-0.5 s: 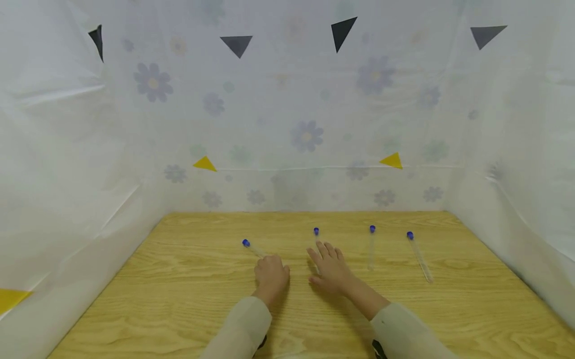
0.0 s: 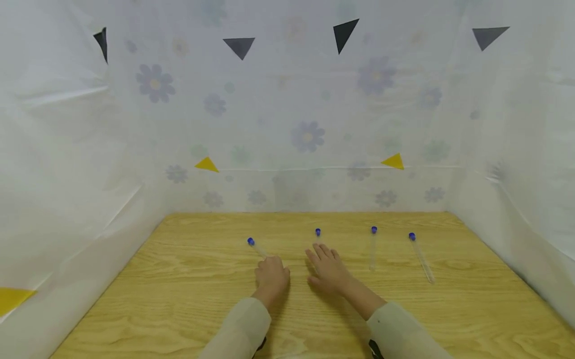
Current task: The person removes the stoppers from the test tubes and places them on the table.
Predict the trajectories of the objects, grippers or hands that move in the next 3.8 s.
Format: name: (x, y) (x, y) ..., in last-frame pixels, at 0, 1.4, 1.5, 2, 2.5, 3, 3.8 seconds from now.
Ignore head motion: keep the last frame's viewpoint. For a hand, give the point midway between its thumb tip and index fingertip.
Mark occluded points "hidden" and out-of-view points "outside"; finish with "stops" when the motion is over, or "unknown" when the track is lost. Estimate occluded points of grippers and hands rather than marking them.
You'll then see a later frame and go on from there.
blue test tube stopper: (251, 241) (266, 235) (266, 235) (268, 236) (269, 236) (273, 238) (277, 242)
left hand: (284, 271) (267, 274) (264, 273) (258, 272) (257, 271) (255, 272) (251, 275)
right hand: (310, 264) (300, 265) (300, 265) (302, 266) (303, 266) (297, 264) (283, 257)

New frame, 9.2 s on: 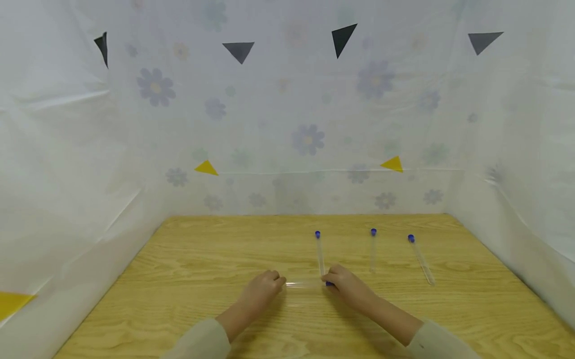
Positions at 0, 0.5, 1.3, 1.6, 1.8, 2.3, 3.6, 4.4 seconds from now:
clear glass test tube: (299, 284) (304, 287) (308, 287) (308, 286) (309, 286) (309, 285) (312, 288) (313, 289)
blue test tube stopper: (330, 283) (335, 286) (340, 286) (339, 285) (340, 285) (340, 285) (344, 287) (345, 288)
left hand: (284, 288) (289, 289) (292, 289) (292, 289) (293, 288) (293, 288) stops
right hand: (327, 284) (332, 288) (337, 286) (340, 286) (341, 286) (342, 288) (344, 291) (345, 294)

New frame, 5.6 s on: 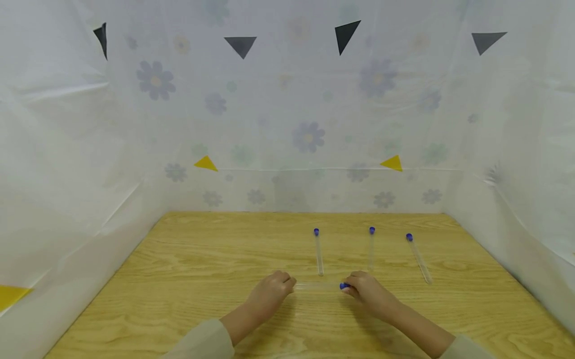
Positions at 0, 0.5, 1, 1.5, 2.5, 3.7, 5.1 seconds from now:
clear glass test tube: (312, 286) (311, 286) (311, 287) (311, 287) (311, 287) (301, 289) (296, 285)
left hand: (295, 287) (293, 288) (291, 289) (290, 289) (294, 291) (285, 289) (284, 289)

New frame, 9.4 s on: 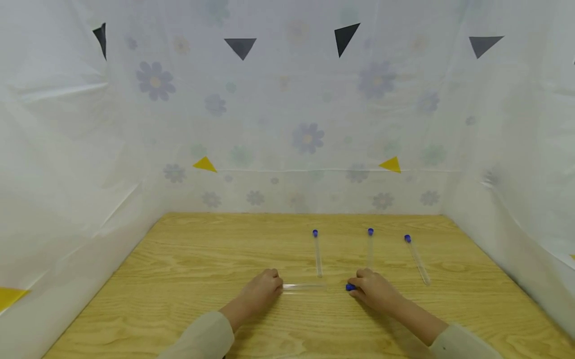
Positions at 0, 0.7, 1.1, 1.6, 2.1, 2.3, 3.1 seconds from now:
left hand: (284, 289) (283, 288) (284, 291) (286, 293) (293, 280) (296, 275) (310, 269)
right hand: (352, 288) (352, 287) (351, 287) (352, 287) (351, 285) (351, 280) (350, 274)

